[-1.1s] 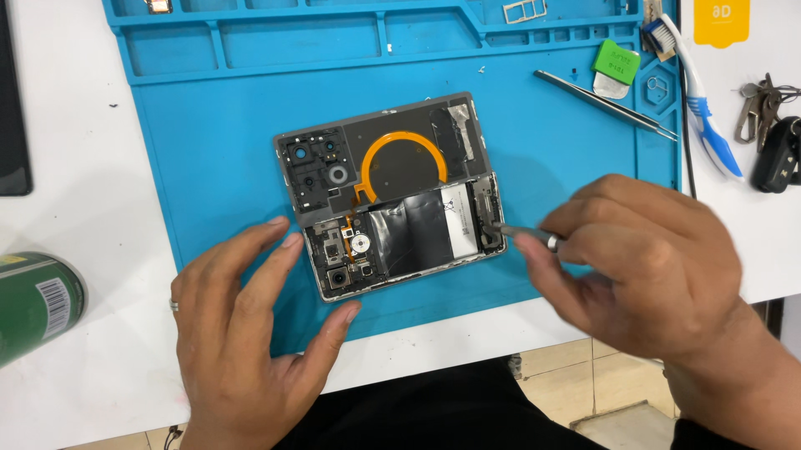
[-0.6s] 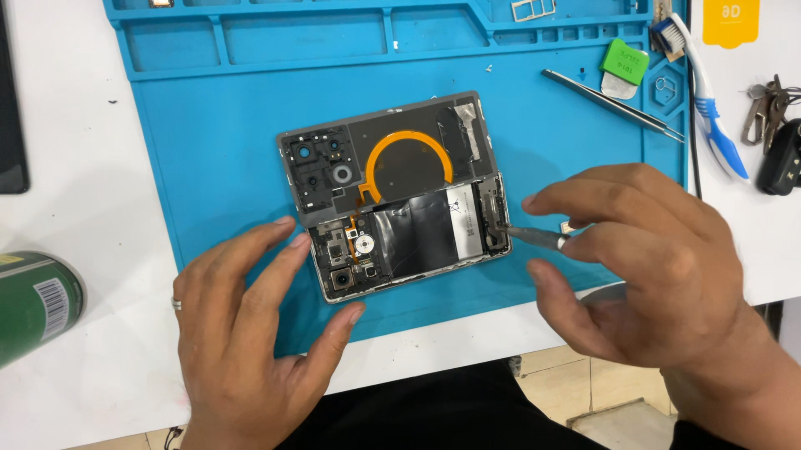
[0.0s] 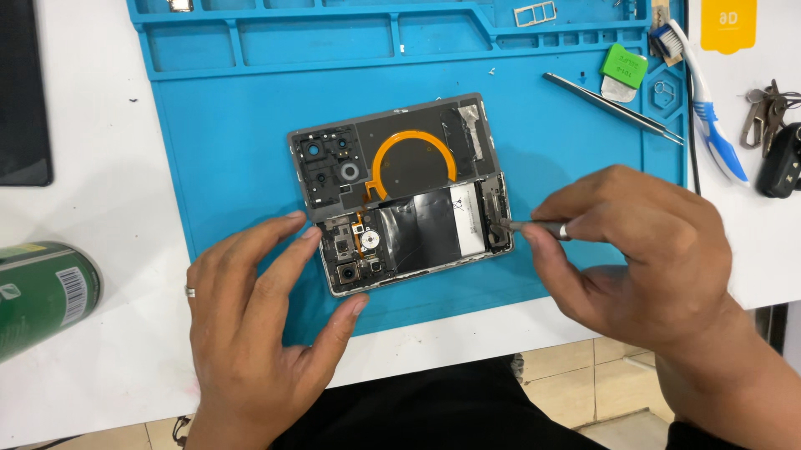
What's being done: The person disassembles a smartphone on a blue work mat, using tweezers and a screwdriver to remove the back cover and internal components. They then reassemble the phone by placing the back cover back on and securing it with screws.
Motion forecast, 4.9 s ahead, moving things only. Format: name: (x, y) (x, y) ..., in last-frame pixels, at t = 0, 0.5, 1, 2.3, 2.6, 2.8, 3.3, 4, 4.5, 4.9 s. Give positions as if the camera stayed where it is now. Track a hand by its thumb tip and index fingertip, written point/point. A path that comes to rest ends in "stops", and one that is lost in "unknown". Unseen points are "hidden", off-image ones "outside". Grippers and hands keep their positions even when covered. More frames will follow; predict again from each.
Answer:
silver precision screwdriver: (553, 229) (624, 140) (586, 156) (634, 195) stops
white desk drawer: hidden hidden hidden hidden hidden (685, 311) (668, 331) (648, 360) stops
black T-7000 glue tube: hidden hidden hidden hidden hidden hidden (718, 302) (718, 302) (738, 323) (753, 340)
left hand: (358, 293)/(314, 238) (299, 288)/(269, 218) (260, 259)/(238, 190) unknown
right hand: (524, 227)/(578, 230) (634, 153)/(679, 162) (557, 177)/(573, 141) (758, 330)/(771, 318) (746, 328)/(741, 318) (730, 341)/(708, 345) (774, 393)/(744, 366) (740, 368)/(732, 395) (691, 325)/(686, 309) (730, 351)/(752, 318)

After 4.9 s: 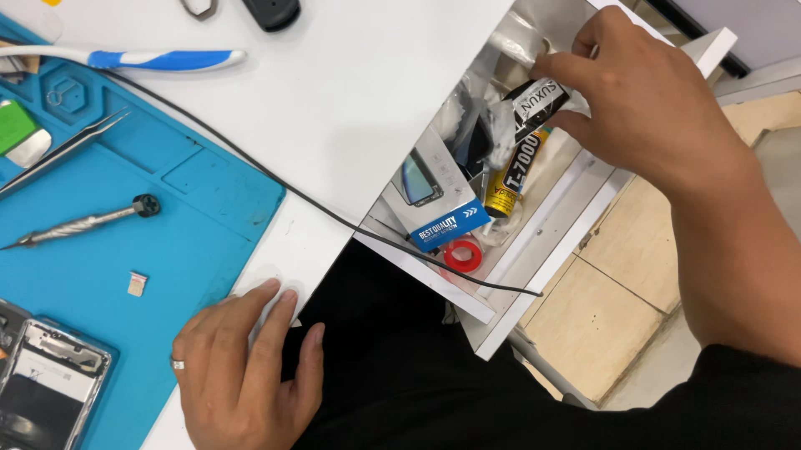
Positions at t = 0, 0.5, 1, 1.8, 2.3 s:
black T-7000 glue tube: (526, 110) (568, 111) (553, 116) (555, 73) hidden
white and blue screen protector box: (432, 194) (432, 194) (432, 194) (475, 146) (557, 133)
right hand: (564, 120)/(545, 64) (611, 112)/(605, 58) (592, 136)/(605, 73) (478, 121)/(480, 106) (599, 102)/(575, 76)

